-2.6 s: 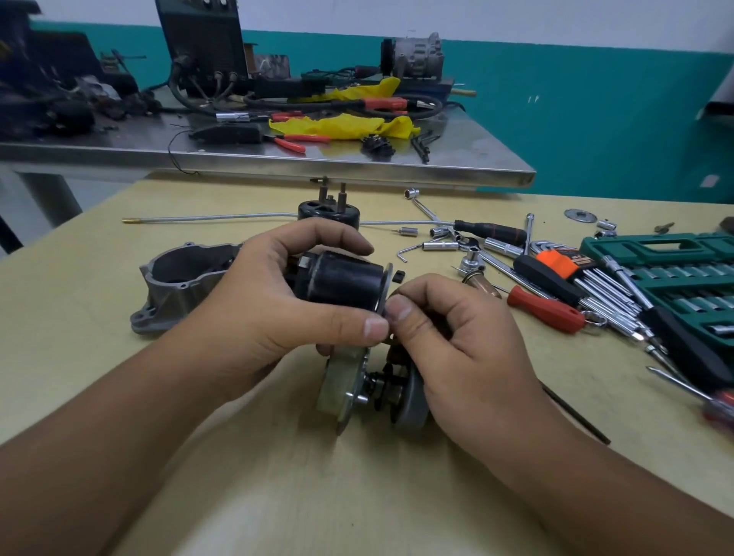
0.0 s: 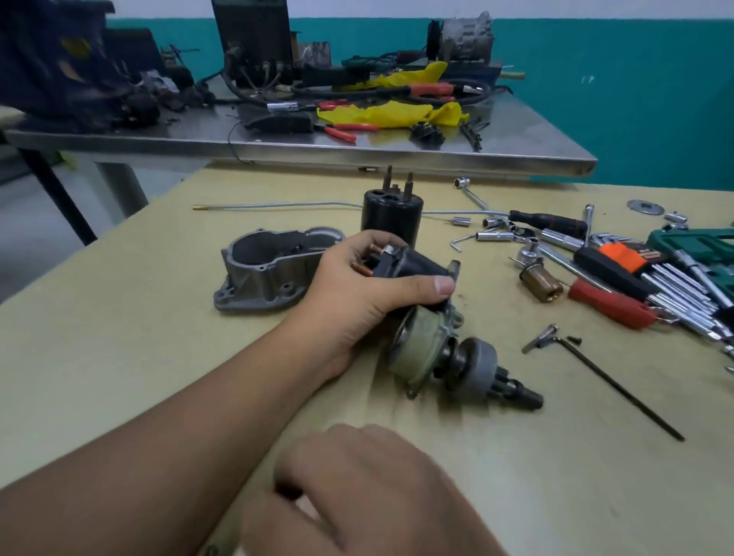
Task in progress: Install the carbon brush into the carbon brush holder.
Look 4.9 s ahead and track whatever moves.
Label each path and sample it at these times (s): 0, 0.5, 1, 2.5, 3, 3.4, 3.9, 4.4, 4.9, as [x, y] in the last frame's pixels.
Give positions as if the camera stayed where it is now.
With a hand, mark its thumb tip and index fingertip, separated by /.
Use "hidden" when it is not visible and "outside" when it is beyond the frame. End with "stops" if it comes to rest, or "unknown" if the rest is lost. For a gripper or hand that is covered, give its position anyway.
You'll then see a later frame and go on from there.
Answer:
black cylindrical solenoid: [415, 275] [405, 279] [385, 263] [437, 271] [403, 299] [405, 327] [368, 313] stops
starter drive gear assembly with metal plate: [447, 358] [447, 360] [435, 360] [498, 343] [499, 357] [499, 357] [525, 381] [529, 342] [549, 373]
left hand: [452, 296]/[417, 254] [446, 296]/[417, 256] [410, 227]/[396, 231] [445, 323]/[439, 244] [421, 333]/[428, 270] [445, 290]/[450, 274] [514, 310]/[517, 307] [472, 303]/[501, 264] [514, 319]/[515, 319]

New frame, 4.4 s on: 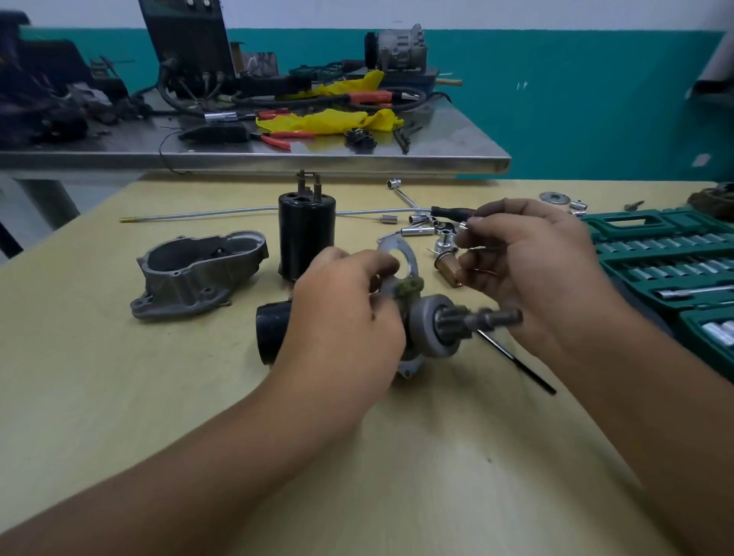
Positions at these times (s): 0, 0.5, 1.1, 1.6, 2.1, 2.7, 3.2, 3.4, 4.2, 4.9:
black cylindrical solenoid: [273, 331] [273, 331] [316, 304] [385, 312] [402, 322] [372, 316] [393, 337] [408, 337] [357, 301] [383, 315]
starter drive gear assembly with metal plate: [422, 321] [417, 343] [460, 329] [486, 309] [484, 336] [465, 342] [466, 342] [472, 332] [449, 330] [469, 281]
left hand: [372, 290]/[396, 253] [398, 301]/[406, 302] [328, 335]/[343, 276] [387, 347]/[399, 283] [415, 376]/[412, 294] [402, 354]/[403, 291] [478, 417]/[437, 287] [478, 382]/[439, 284] [411, 325]/[377, 265] [462, 376]/[407, 268]
right hand: [469, 225]/[475, 215] [433, 239]/[435, 233] [460, 231]/[465, 211] [526, 208]/[538, 194] [508, 225]/[503, 212] [435, 245]/[431, 228] [451, 251]/[443, 245] [459, 261]/[440, 258] [484, 215]/[466, 209] [543, 196]/[538, 165]

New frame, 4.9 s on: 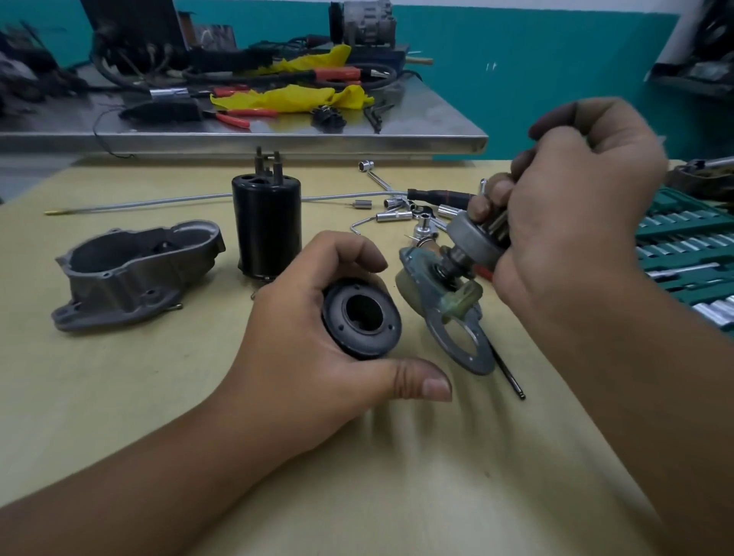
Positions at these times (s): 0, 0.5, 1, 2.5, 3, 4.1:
black cylindrical solenoid: [360, 319] [330, 304] [333, 312] [331, 308] [330, 322] [348, 307]
starter drive gear assembly with metal plate: [454, 271] [395, 233] [344, 191] [433, 329] [424, 323] [408, 304]
left hand: [458, 389]/[387, 260] [451, 351]/[344, 221] [429, 345]/[398, 300] [350, 361]/[359, 269] [329, 366]/[358, 289] [402, 322]/[371, 242]
right hand: [535, 172]/[533, 133] [489, 79]/[472, 55] [448, 48]/outside [468, 206]/[431, 184] [468, 374]/[455, 365] [418, 268]/[421, 282]

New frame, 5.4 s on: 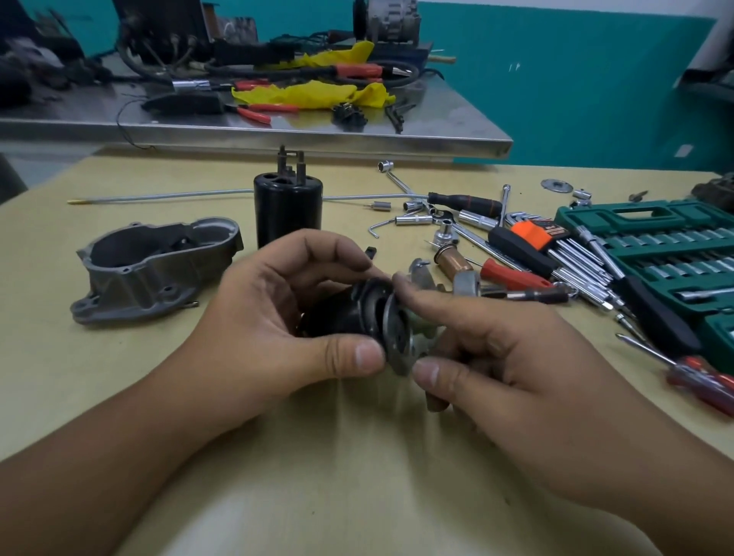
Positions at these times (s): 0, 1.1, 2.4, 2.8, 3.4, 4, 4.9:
black cylindrical solenoid: [347, 316] [359, 319] [329, 321] [356, 300] hidden hidden hidden
starter drive gear assembly with metal plate: [436, 304] [433, 293] [411, 287] [453, 282] hidden hidden hidden
left hand: [397, 350]/[372, 259] [409, 340]/[413, 282] [364, 294]/[369, 248] [429, 335]/[398, 259] unknown
right hand: [410, 363]/[380, 276] [404, 355]/[370, 286] [490, 238]/[494, 189] [545, 187]/[554, 145] unknown

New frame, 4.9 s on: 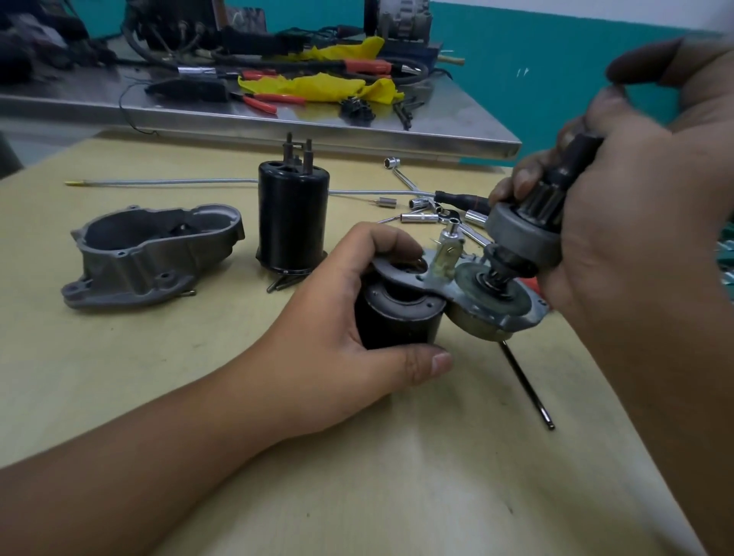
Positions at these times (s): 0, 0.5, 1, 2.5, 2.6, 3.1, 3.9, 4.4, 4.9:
black cylindrical solenoid: hidden hidden hidden [412, 343] [409, 341] [422, 365] [415, 370] [412, 364] [412, 376]
starter drive gear assembly with metal plate: hidden hidden hidden [522, 291] [519, 297] [518, 297] [521, 299] [519, 307] [517, 305]

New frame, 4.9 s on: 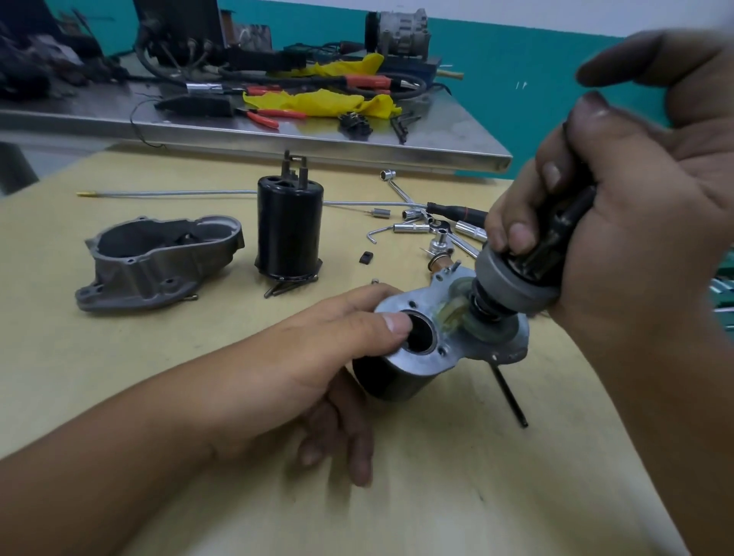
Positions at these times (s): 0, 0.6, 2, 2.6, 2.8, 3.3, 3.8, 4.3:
black cylindrical solenoid: [392, 374] [391, 353] [394, 359] [385, 355] [383, 346] [367, 331] [361, 338] [359, 343]
starter drive gear assembly with metal plate: [486, 310] [464, 286] [454, 261] [453, 256] [459, 244] [432, 257] [436, 258] [440, 277]
left hand: [418, 330]/[426, 329] [394, 304]/[416, 318] [399, 306]/[426, 310] [389, 304]/[419, 291] [396, 300]/[417, 275] [366, 278]/[387, 295] [358, 295]/[397, 296] [357, 296]/[396, 289]
right hand: [569, 116]/[562, 100] [583, 71]/[593, 82] [455, 324]/[436, 334] [417, 312]/[422, 310] [419, 299]/[432, 302] [422, 293]/[422, 295] [440, 291]/[443, 300] [489, 262]/[494, 236]

